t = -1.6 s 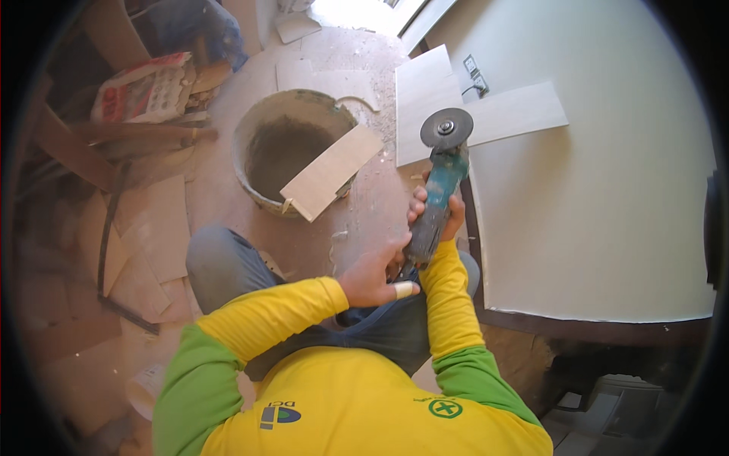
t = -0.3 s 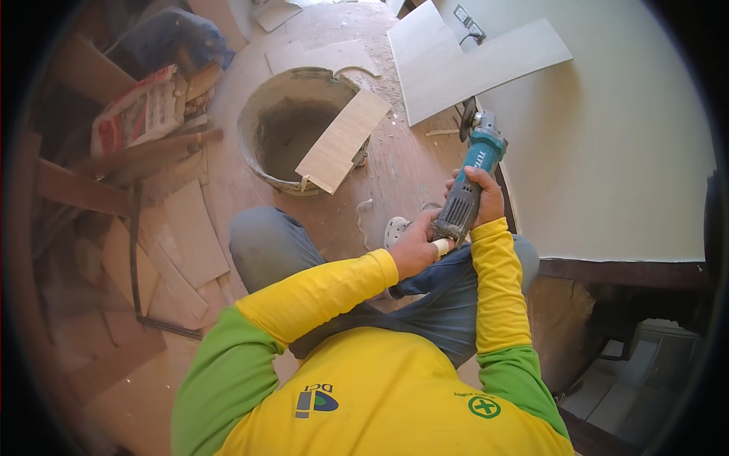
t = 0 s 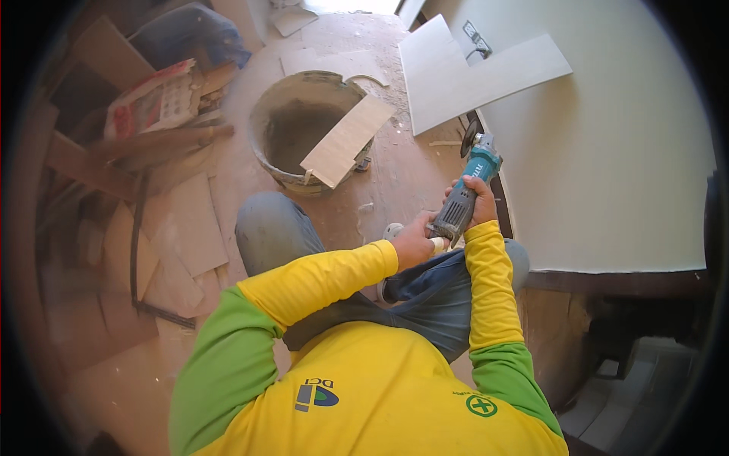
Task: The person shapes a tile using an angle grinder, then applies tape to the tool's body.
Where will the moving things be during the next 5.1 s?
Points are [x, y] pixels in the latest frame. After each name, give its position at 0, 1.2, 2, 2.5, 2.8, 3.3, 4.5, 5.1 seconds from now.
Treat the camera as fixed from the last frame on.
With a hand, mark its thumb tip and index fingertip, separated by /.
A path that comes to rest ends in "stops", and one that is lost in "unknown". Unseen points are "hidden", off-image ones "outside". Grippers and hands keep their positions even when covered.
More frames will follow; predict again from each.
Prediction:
teal angle grinder: [476, 177] [429, 159] [404, 173] [400, 176] [401, 176] [416, 164] [444, 129] [425, 152]
left hand: [448, 239]/[442, 211] [363, 190]/[349, 153] [339, 184]/[320, 154] stops
right hand: [467, 174]/[458, 178] [413, 168]/[424, 157] [396, 192]/[411, 167] [393, 195]/[407, 166] [393, 195]/[408, 165] [406, 181]/[419, 155] [431, 138]/[446, 133] [414, 167]/[430, 149]

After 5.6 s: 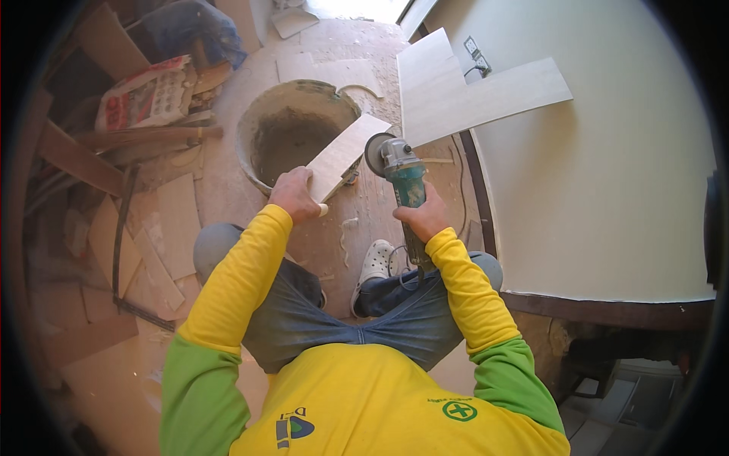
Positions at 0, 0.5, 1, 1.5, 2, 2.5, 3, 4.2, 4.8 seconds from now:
teal angle grinder: [409, 188] [441, 158] [426, 161] [404, 176] [398, 180] [393, 180] [387, 184] [441, 155] [453, 156]
narrow notched beige tile: [344, 154] [344, 154] [342, 148] [335, 152] [334, 146] [332, 150] [329, 155] [351, 156] [353, 163]
left hand: [323, 205]/[310, 175] [323, 203]/[310, 172] [318, 196]/[319, 173] [317, 189]/[321, 172] [314, 174]/[320, 168] [308, 166]/[320, 164] [306, 160]/[319, 162] [321, 195]/[326, 173] [313, 206]/[324, 175]
right hand: [400, 204]/[414, 180] [428, 167]/[440, 161] [412, 176]/[424, 163] [390, 190]/[407, 165] [383, 194]/[400, 168] [379, 196]/[397, 167] [375, 196]/[393, 165] [427, 159]/[434, 154] [441, 157]/[451, 152]

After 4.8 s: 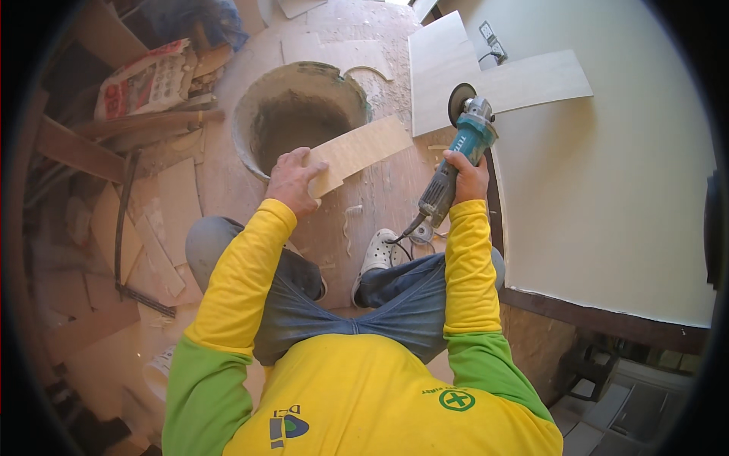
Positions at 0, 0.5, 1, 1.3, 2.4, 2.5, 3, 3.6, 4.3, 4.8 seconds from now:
teal angle grinder: [464, 148] [464, 150] [466, 146] [466, 147] [465, 143] [467, 146] [457, 145] [422, 160] [401, 192] [389, 205]
narrow notched beige tile: [355, 152] [355, 151] [354, 144] [346, 155] [332, 152] [332, 152] [337, 142] [340, 144] [336, 134] [335, 132]
left hand: [313, 196]/[325, 164] [314, 197]/[323, 162] [335, 179]/[321, 141] [351, 141]/[341, 116] [318, 167]/[326, 175] [328, 176]/[327, 178] [301, 190]/[292, 150] [301, 190]/[308, 162] [298, 164]/[302, 152] [299, 163]/[301, 153]
right hand: [451, 148]/[462, 143] [450, 149]/[462, 144] [454, 149]/[462, 142] [456, 147]/[464, 141] [454, 146]/[462, 140] [453, 147]/[461, 141] [440, 153]/[452, 139] [408, 174]/[423, 155] [389, 214]/[400, 183] [376, 229]/[386, 192]

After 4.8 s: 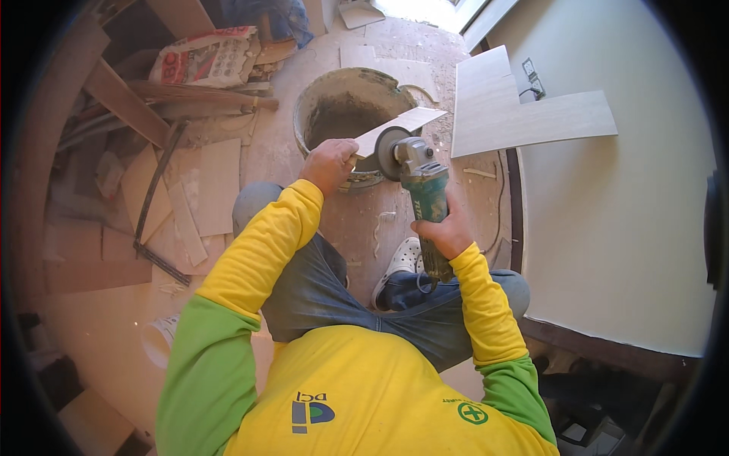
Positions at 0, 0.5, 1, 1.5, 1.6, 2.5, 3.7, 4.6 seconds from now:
teal angle grinder: [428, 201] [430, 201] [431, 204] [435, 203] [436, 204] [489, 162] [464, 165] [437, 185]
left hand: [352, 152]/[356, 143] [350, 154]/[356, 145] [349, 155]/[357, 146] [348, 158]/[355, 147] [348, 159]/[355, 148] [337, 155]/[348, 144] [332, 148]/[343, 139] [330, 146]/[339, 138]
right hand: [415, 220]/[426, 190] [417, 223]/[428, 194] [418, 229]/[428, 200] [423, 226]/[433, 196] [425, 224]/[435, 196] [477, 172]/[482, 166] [451, 175]/[463, 167] [428, 197]/[442, 180]

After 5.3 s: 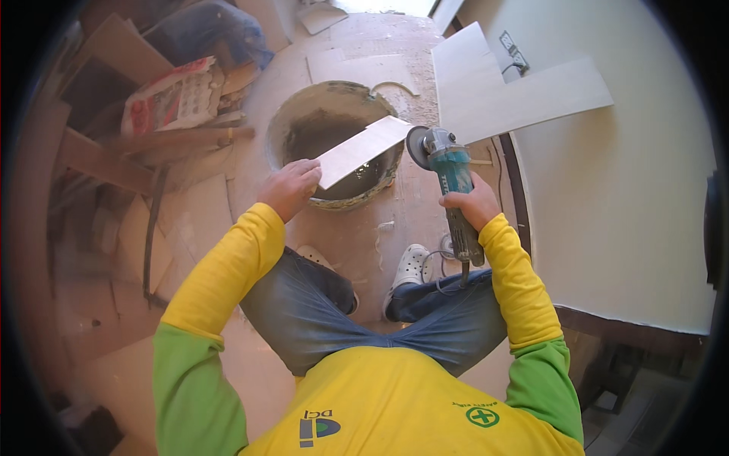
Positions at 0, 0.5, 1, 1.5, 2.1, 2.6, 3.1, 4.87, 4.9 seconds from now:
teal angle grinder: [453, 177] [405, 214] [456, 168] [434, 193] [423, 207] [467, 168] [476, 167] [384, 162] [385, 162]
narrow notched beige tile: [359, 152] [359, 148] [360, 152] [358, 151] [360, 150] [360, 149] [346, 132] [379, 111] [381, 111]
left hand: [310, 179]/[317, 169] [313, 180]/[318, 169] [313, 180]/[319, 169] [311, 178]/[317, 169] [311, 178]/[316, 170] [307, 177]/[315, 167] [310, 157]/[308, 152] [325, 145]/[330, 123] [325, 145]/[331, 123]
right hand: [444, 196]/[454, 180] [403, 244]/[407, 207] [444, 184]/[456, 173] [427, 212]/[438, 190] [416, 227]/[426, 196] [455, 173]/[461, 172] [465, 176]/[469, 171] [372, 183]/[388, 144] [373, 183]/[388, 144]

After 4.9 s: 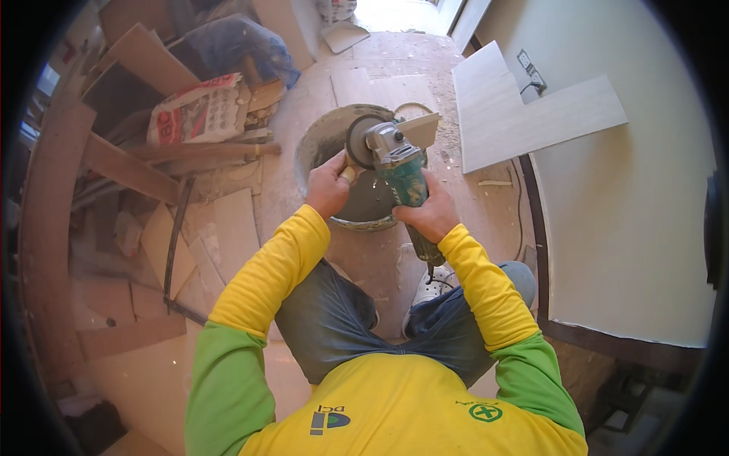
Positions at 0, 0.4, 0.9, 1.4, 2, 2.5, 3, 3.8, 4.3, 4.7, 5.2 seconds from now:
teal angle grinder: [408, 186] [438, 167] [439, 173] [480, 168] [483, 174] [430, 181] [410, 188] [431, 175] [409, 186] [470, 166] [513, 167]
narrow notched beige tile: [404, 136] [379, 148] [378, 149] [394, 155] [399, 155] [382, 147] [397, 139] [379, 147] [382, 144] [391, 152] [396, 161]
left hand: [352, 168]/[356, 147] [348, 170]/[352, 155] [347, 169]/[350, 154] [343, 178]/[350, 161] [345, 181]/[357, 163] [350, 168]/[351, 151] [346, 165]/[350, 146] [347, 167]/[350, 149] [345, 168]/[350, 153] [345, 176]/[348, 162] [337, 187]/[356, 172]
right hand: [396, 206]/[412, 168] [426, 183]/[439, 161] [428, 185]/[441, 168] [469, 170]/[476, 168] [469, 182]/[478, 171] [418, 197]/[435, 171] [398, 204]/[413, 171] [416, 192]/[432, 168] [399, 202]/[419, 169] [456, 169]/[465, 163] [504, 162]/[505, 164]

